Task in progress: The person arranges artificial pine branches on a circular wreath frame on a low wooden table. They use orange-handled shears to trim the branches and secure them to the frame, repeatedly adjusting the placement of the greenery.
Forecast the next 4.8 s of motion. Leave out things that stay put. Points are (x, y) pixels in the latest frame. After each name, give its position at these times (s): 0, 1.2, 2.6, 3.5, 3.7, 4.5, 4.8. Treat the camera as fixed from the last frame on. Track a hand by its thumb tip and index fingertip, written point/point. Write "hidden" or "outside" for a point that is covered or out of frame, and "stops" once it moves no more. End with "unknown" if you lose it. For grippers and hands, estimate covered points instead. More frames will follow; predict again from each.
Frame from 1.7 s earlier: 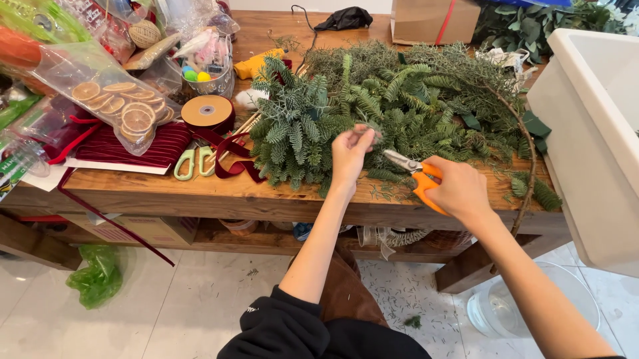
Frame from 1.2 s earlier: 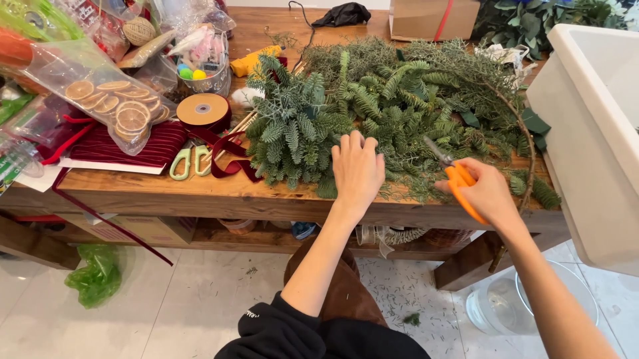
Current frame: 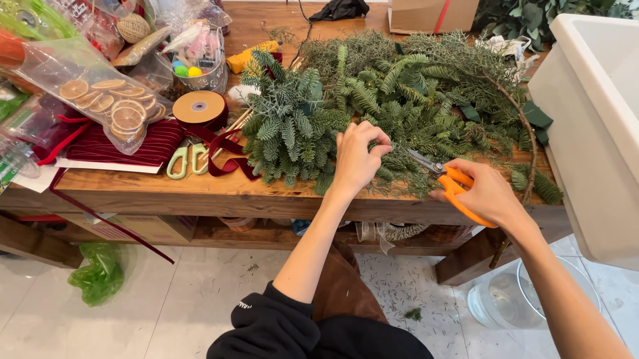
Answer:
thin grey-green sprig: (391, 150) (392, 153) (400, 153) (394, 165) (385, 193) (384, 228) (347, 203)
left hand: (391, 148)/(387, 148) (390, 154)/(390, 159) (393, 148)/(393, 149) (388, 164)/(386, 168) (379, 186)/(381, 189) (384, 231)/(380, 233) (349, 198)/(348, 204)
right hand: (436, 196)/(441, 176) (452, 187)/(446, 165) (435, 201)/(444, 194) (405, 172)/(398, 168) (396, 194)/(391, 195) (393, 243)/(397, 249) (422, 213)/(424, 211)

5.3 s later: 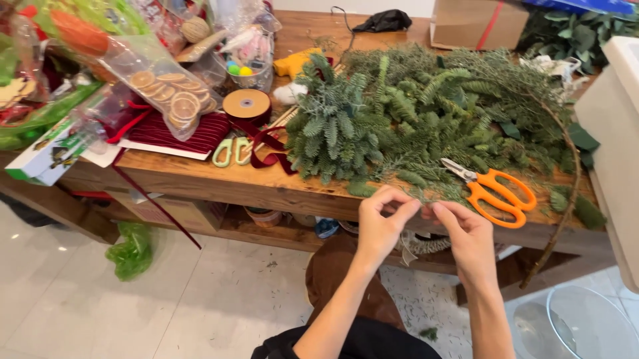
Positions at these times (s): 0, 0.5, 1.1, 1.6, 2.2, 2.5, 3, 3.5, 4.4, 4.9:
thin grey-green sprig: (424, 200) (418, 199) (334, 110) hidden hidden hidden hidden hidden hidden hidden
left hand: (421, 204)/(418, 203) (408, 202)/(408, 206) (332, 114)/(328, 121) (339, 112)/(335, 119) (335, 105)/(333, 115) (333, 108)/(333, 116) (334, 111)/(335, 115) (337, 109)/(337, 114) (329, 111)/(331, 118) (331, 111)/(328, 115)
right hand: (434, 207)/(426, 204) (424, 208)/(420, 207) (412, 141)/(407, 135) (379, 99)/(373, 91) (357, 105)/(358, 106) (355, 104)/(357, 103) (355, 103)/(357, 103) (353, 106)/(359, 101) stops

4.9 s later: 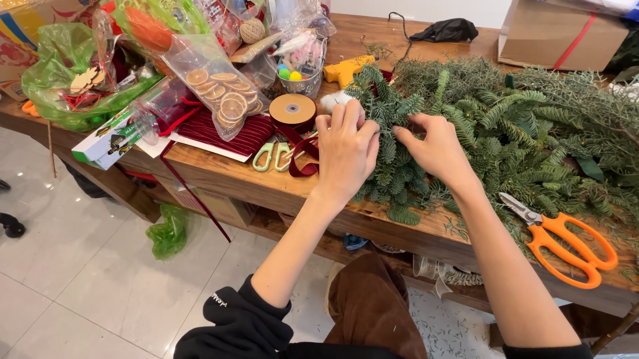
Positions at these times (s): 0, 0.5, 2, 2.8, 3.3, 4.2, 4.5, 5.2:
left hand: (373, 131)/(369, 136) (373, 144)/(364, 139) (373, 136)/(368, 135) (371, 134)/(369, 144) (376, 145)/(363, 138) (370, 137)/(364, 138) (353, 141)/(348, 138) (424, 219)/(421, 211)
right hand: (397, 129)/(404, 122) (393, 130)/(405, 122) (384, 132)/(405, 124) (385, 134)/(406, 122) (389, 126)/(406, 123) (388, 133)/(404, 127) (396, 138)/(405, 126) (489, 203)/(489, 203)

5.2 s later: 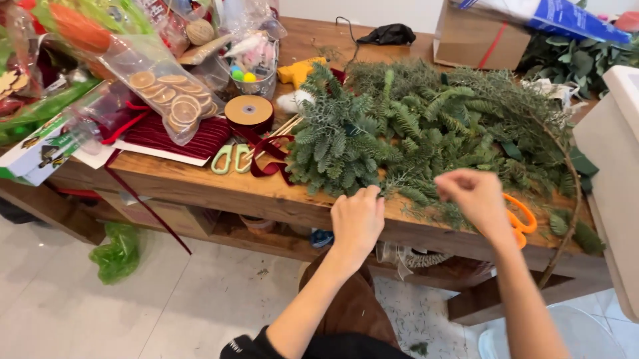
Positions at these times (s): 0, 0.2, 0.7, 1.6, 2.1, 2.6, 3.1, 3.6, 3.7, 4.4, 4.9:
thin grey-green sprig: (394, 183) (400, 184) (433, 180) (458, 185) (480, 186) (421, 186) (308, 167) (323, 150) (329, 152) hidden hidden
left hand: (382, 203)/(378, 196) (387, 195)/(386, 194) (424, 196)/(421, 190) (437, 195)/(440, 180) (433, 199)/(433, 202) (423, 196)/(418, 181) (312, 172)/(305, 164) (323, 158)/(320, 156) (327, 160)/(325, 158) (332, 148)/(332, 151) (338, 151)/(336, 145)
right hand: (435, 183)/(435, 183) (423, 202)/(418, 202) (432, 183)/(425, 186) (470, 181)/(466, 188) (484, 180)/(479, 189) (422, 188)/(406, 187) (355, 154)/(358, 142) (339, 141)/(345, 134) (342, 137)/(345, 131) (343, 129)/(346, 127) (392, 93)/(383, 99)

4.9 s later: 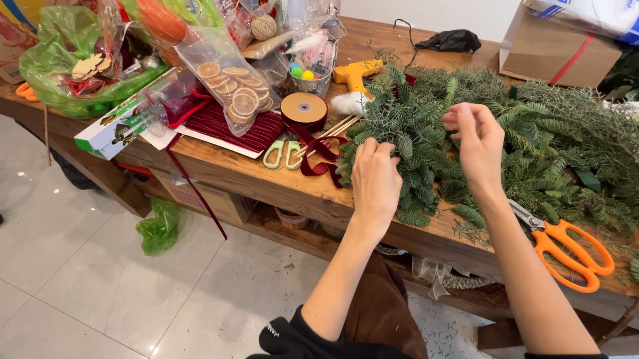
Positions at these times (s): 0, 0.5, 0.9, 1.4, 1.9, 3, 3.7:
orange-handled shears: (559, 242) (559, 242) (559, 242) (559, 242) (554, 231) outside (585, 257)
thin grey-green sprig: hidden hidden (388, 166) (465, 185) hidden hidden hidden
left hand: (394, 160)/(392, 153) (387, 151)/(390, 148) (388, 168)/(394, 167) (463, 202)/(471, 201) (506, 163)/(512, 157) (546, 218)/(555, 217) (570, 193)/(573, 181)
right hand: (465, 105)/(451, 111) (423, 137)/(426, 111) (421, 174)/(416, 183) (470, 192)/(461, 185) (561, 257)/(566, 218) outside (580, 242)/(545, 244)

